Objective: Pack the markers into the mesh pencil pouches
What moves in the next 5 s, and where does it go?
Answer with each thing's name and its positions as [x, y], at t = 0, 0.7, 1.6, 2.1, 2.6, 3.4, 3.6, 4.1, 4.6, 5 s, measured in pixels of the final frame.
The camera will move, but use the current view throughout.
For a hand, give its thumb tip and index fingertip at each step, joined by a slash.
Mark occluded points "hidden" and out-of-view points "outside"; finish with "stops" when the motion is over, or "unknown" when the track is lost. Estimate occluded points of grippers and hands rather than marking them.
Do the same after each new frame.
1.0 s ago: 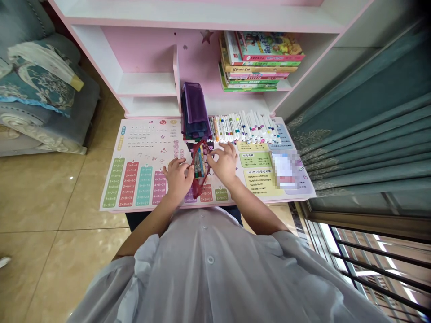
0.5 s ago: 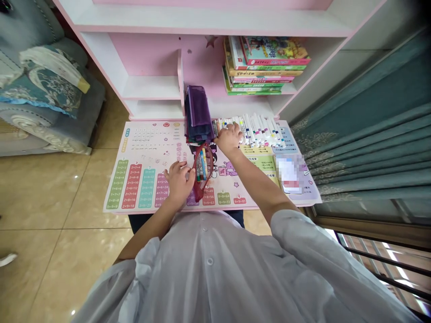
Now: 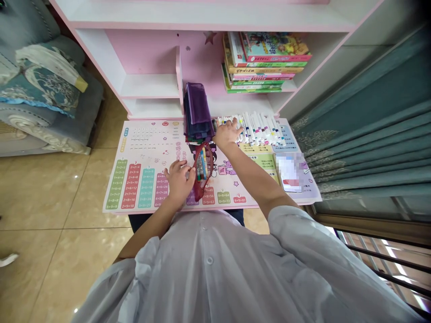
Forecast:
red mesh pencil pouch: [203, 167] [202, 166] [199, 170] [201, 169] [196, 176] [208, 172] [207, 172] [215, 170] [213, 173] [202, 175]
white marker with green cap: hidden [220, 128] [202, 158] hidden hidden hidden hidden hidden hidden hidden
left hand: [192, 169]/[193, 173] [192, 169]/[193, 173] [190, 170]/[192, 174] [189, 169]/[191, 172] [184, 168]/[182, 174] [183, 176]/[181, 175] [184, 175]/[182, 174] [185, 176]/[183, 177] stops
right hand: [216, 133]/[219, 125] [224, 137]/[228, 136] [203, 165]/[204, 168] [206, 145]/[200, 144] [214, 158]/[211, 161] [229, 157]/[229, 163] [226, 157]/[224, 155] [188, 179]/[189, 179] [194, 174]/[194, 180] [196, 171]/[195, 176]

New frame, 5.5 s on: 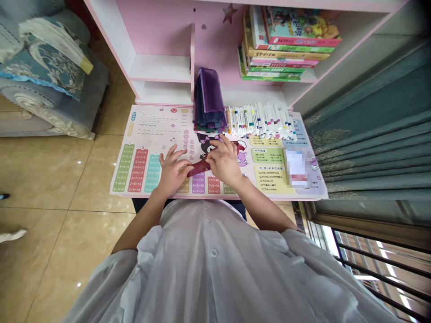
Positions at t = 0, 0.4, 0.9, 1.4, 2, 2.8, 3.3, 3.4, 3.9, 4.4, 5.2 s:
red mesh pencil pouch: [209, 164] [210, 164] [211, 162] [211, 161] [212, 159] [212, 158] [213, 158] [213, 158] [207, 161] [183, 164] [169, 111]
left hand: [193, 165]/[190, 168] [192, 165]/[190, 167] [191, 165]/[189, 167] [189, 164]/[187, 166] [187, 163]/[185, 165] [184, 162]/[182, 164] [184, 162]/[183, 164] [185, 162]/[183, 164] [183, 165]/[182, 166] [179, 173]/[183, 155] [174, 115]/[163, 109]
right hand: [209, 158]/[207, 162] [213, 157]/[212, 162] [219, 155]/[218, 160] [226, 152]/[224, 157] [237, 148]/[235, 154] [245, 147]/[243, 150] [246, 147]/[244, 150] [245, 149]/[244, 151] [230, 152]/[228, 158] [207, 147]/[203, 155] [208, 147]/[204, 144]

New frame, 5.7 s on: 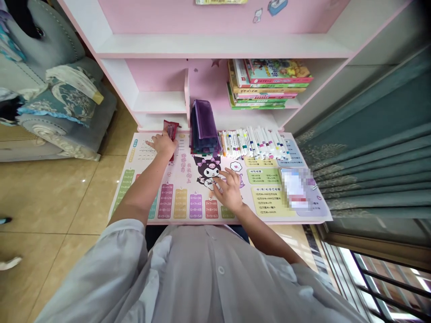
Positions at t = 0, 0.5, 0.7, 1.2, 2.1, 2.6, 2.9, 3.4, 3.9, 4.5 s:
purple mesh pencil pouch: [205, 120] [205, 120] [207, 120] [216, 132] [197, 192] [190, 190] [188, 190] [188, 187] [187, 189] [191, 189]
left hand: [176, 140]/[165, 134] [205, 125]/[196, 129] [204, 128]/[197, 130] [203, 144]/[199, 147] [175, 194]/[174, 197] [211, 195]/[210, 192] [216, 189]/[216, 187] [214, 186]/[216, 189] [213, 187]/[212, 191] [207, 187]/[206, 191]
right hand: [215, 183]/[213, 180] [217, 183]/[214, 180] [218, 182]/[216, 180] [226, 181]/[224, 175] [220, 185]/[219, 180] [221, 186]/[218, 182] stops

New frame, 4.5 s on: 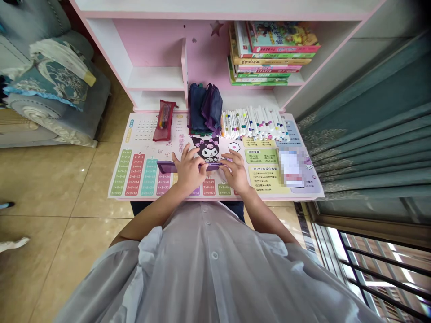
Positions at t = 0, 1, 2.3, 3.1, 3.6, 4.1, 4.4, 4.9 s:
purple mesh pencil pouch: [189, 166] [199, 166] [204, 165] [204, 166] [205, 165] [205, 161] [209, 156] [206, 162]
left hand: [204, 164]/[203, 168] [193, 163]/[191, 168] [176, 165]/[174, 169] [169, 167]/[167, 171] [176, 164]/[173, 164] [195, 162]/[195, 170] [201, 163]/[200, 169] [195, 166]/[195, 172]
right hand: [221, 165]/[217, 163] [227, 164]/[224, 162] [233, 162]/[230, 160] [234, 160]/[231, 159] [234, 159]/[231, 158] [229, 151]/[229, 147] [207, 163]/[213, 168] [214, 164]/[215, 168]

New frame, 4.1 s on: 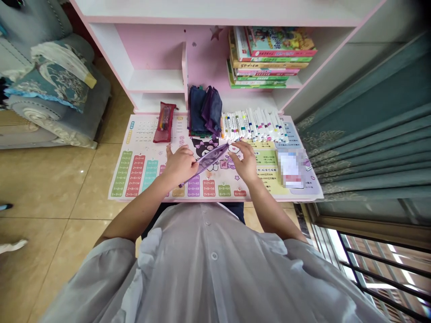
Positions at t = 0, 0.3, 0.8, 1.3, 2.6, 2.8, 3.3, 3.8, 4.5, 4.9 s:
white marker with blue cap: hidden hidden hidden hidden [234, 145] [211, 149] [203, 157] [201, 157] stops
right hand: [229, 152]/[229, 148] [207, 164]/[213, 169] [214, 166]/[215, 170] [209, 161]/[210, 165] [229, 146]/[229, 152] [213, 164]/[215, 171] [206, 163]/[206, 167] [226, 139]/[224, 140] [220, 132]/[227, 128] [220, 132]/[225, 127]

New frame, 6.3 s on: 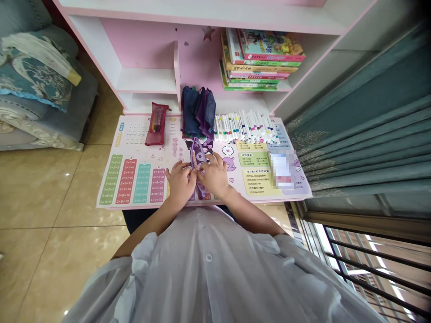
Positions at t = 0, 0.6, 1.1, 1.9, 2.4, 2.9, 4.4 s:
white marker with purple tip: hidden hidden hidden [203, 153] [197, 162] stops
right hand: [199, 168]/[200, 170] [227, 134]/[231, 130] [221, 133]/[230, 131] [204, 169]/[206, 173] [198, 170]/[201, 173] [217, 147]/[215, 149] [234, 136]/[235, 136]

